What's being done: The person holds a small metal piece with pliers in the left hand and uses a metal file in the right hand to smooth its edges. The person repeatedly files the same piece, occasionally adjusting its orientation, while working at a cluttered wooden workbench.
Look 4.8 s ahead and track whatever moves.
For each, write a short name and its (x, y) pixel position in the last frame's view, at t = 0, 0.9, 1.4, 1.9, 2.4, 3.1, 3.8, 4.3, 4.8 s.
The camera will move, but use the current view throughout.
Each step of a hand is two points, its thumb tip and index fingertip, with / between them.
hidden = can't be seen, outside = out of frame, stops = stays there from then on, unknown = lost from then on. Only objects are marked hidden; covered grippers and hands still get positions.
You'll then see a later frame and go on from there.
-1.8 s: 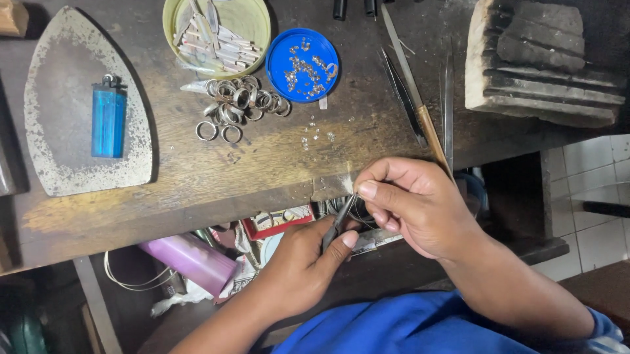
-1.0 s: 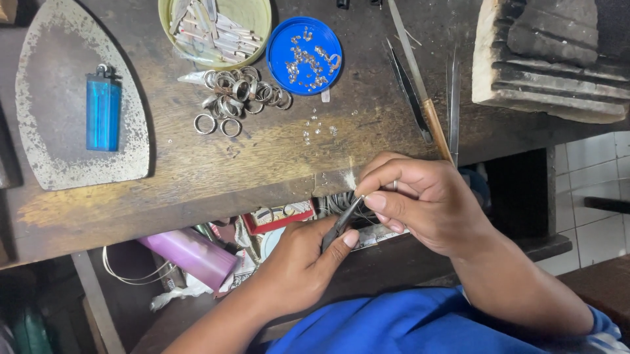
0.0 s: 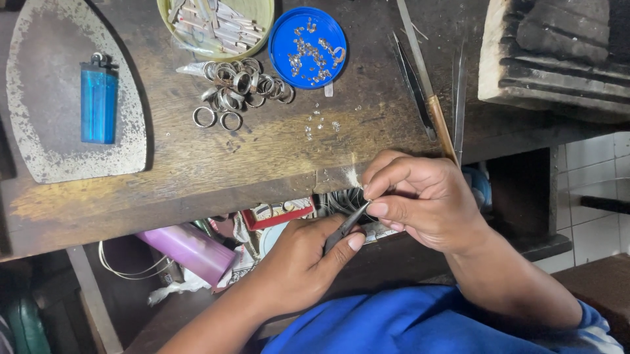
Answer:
dark metal pliers: (344, 228) (343, 227) (340, 219) (346, 220) (346, 213) (353, 216) stops
wooden-handled metal file: (428, 87) (428, 87) (428, 87) (436, 82) (474, 145) (407, 250) (379, 226) (378, 216) (384, 241)
tiny silver metal piece: (369, 202) (367, 200) (363, 192) (360, 188) (350, 181) stops
left hand: (359, 237)/(352, 246) (359, 234)/(341, 250) (353, 227)/(334, 248) (363, 219)/(345, 248) (363, 212)/(360, 241) (367, 212)/(372, 236) (366, 212)/(366, 239) stops
right hand: (371, 210)/(369, 196) (368, 210)/(368, 195) (371, 202)/(367, 178) (434, 125)/(439, 97) (492, 185)/(476, 141) (427, 274)/(408, 240) (394, 241)/(380, 207) (393, 232)/(379, 201) (400, 256)/(383, 223)

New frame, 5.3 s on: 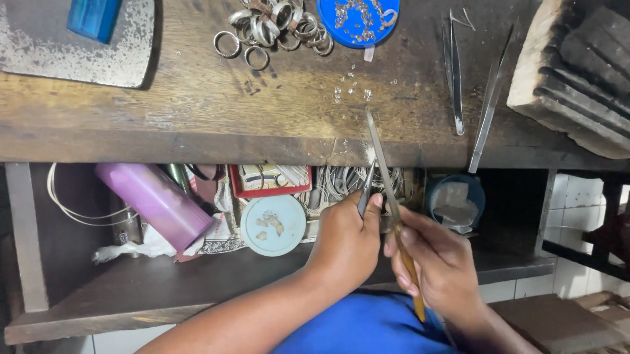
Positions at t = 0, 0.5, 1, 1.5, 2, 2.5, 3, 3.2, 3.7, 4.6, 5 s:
dark metal pliers: (365, 195) (365, 195) (366, 194) (365, 194) (364, 194) (391, 224) (396, 233) (396, 233) (395, 232) (368, 192) (365, 195)
wooden-handled metal file: (396, 215) (390, 208) (394, 200) (397, 213) (395, 207) (447, 148) (462, 145) (465, 144) (460, 143) (426, 230) (407, 224)
tiny silver metal piece: (374, 162) (374, 162) (376, 159) (374, 159) (374, 159) (432, 205) (434, 216) (436, 216) (434, 216) (381, 159) (373, 161)
left hand: (376, 196)/(372, 224) (376, 197)/(376, 228) (380, 196)/(376, 224) (378, 196)/(377, 226) (378, 196)/(379, 223) (402, 232)/(380, 248) (415, 248)/(390, 252) (415, 248)/(393, 245) (412, 245)/(389, 249) (381, 194)/(373, 218) (380, 194)/(375, 217)
right hand: (405, 237)/(395, 202) (400, 231)/(387, 197) (404, 220)/(394, 189) (403, 235)/(393, 202) (402, 228)/(393, 197) (433, 217)/(445, 169) (435, 217)/(443, 180) (436, 219)/(455, 170) (436, 219)/(455, 171) (433, 250)/(422, 213) (417, 244)/(404, 210)

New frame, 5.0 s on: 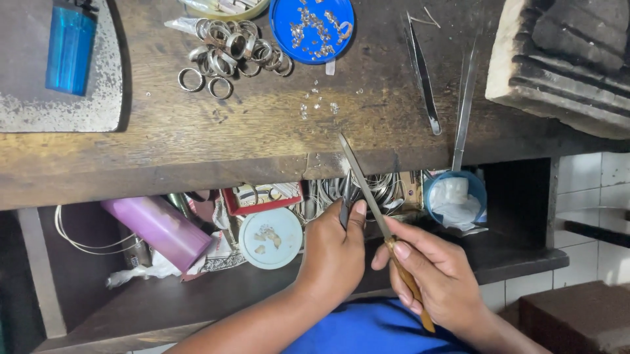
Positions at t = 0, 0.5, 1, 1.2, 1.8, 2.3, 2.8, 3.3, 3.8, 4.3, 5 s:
dark metal pliers: (345, 205) (346, 204) (346, 203) (347, 205) (342, 204) (327, 201) stops
wooden-handled metal file: (385, 232) (380, 226) (395, 218) (389, 238) (401, 201) (426, 214) (427, 212) (394, 205) (393, 203) (391, 210) (393, 213)
left hand: (359, 203)/(358, 226) (358, 203)/(359, 225) (359, 204)/(359, 223) (361, 205)/(359, 230) (361, 206)/(351, 234) (335, 208)/(325, 211) (323, 209)/(310, 208) (324, 209)/(315, 210) (331, 204)/(315, 215) (333, 201)/(320, 212) (332, 202)/(320, 211)
right hand: (399, 251)/(384, 217) (394, 245)/(382, 208) (406, 238)/(394, 201) (403, 260)/(391, 225) (412, 216)/(397, 176) (444, 243)/(431, 199) (455, 232)/(433, 205) (420, 225)/(399, 199) (420, 226)/(399, 199) (416, 234)/(397, 206) (419, 238)/(400, 210)

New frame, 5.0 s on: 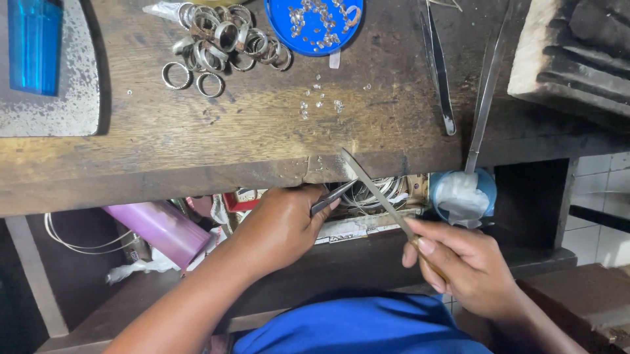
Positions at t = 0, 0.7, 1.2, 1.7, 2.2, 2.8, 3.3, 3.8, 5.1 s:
dark metal pliers: (328, 200) (327, 198) (329, 197) (327, 197) (326, 198) (326, 201) (339, 239) (345, 245) (343, 246)
wooden-handled metal file: (399, 220) (384, 190) (388, 201) (392, 199) (386, 201) (384, 164) (374, 184) (375, 178) (377, 175)
tiny silver metal piece: (356, 180) (357, 178) (358, 179) (357, 179) (354, 178) (358, 184) (383, 236) stops
left hand: (334, 205)/(320, 213) (321, 210)/(312, 209) (323, 210)/(314, 208) (321, 208)/(314, 210) (326, 205)/(317, 212) (324, 213)/(314, 215) (335, 247)/(323, 248) (364, 262)/(332, 269) (354, 261)/(339, 256)
right hand: (425, 247)/(406, 217) (414, 212)/(394, 186) (415, 225)/(397, 197) (421, 219)/(402, 191) (413, 224)/(396, 197) (420, 200)/(403, 168) (386, 249)/(400, 193) (385, 242)/(408, 195) (386, 246)/(403, 192)

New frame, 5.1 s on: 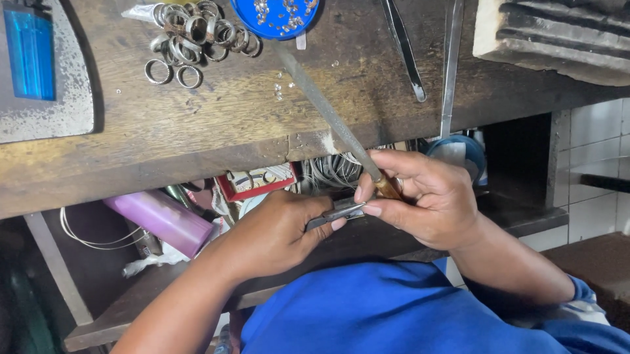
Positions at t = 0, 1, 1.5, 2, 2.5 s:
dark metal pliers: (331, 215) (319, 189) (320, 178) stops
wooden-handled metal file: (351, 143) (371, 130) (392, 208) (379, 198) (369, 189)
tiny silver metal piece: (364, 204) (343, 166) (338, 151) stops
left hand: (341, 227)/(329, 225) (332, 194)/(313, 213) (334, 182)/(330, 202) (330, 180)/(335, 191) (330, 180)/(336, 186)
right hand: (369, 209)/(375, 155) (379, 188)/(388, 129) (414, 228)/(394, 199) (399, 221)/(382, 191) (388, 213)/(374, 183)

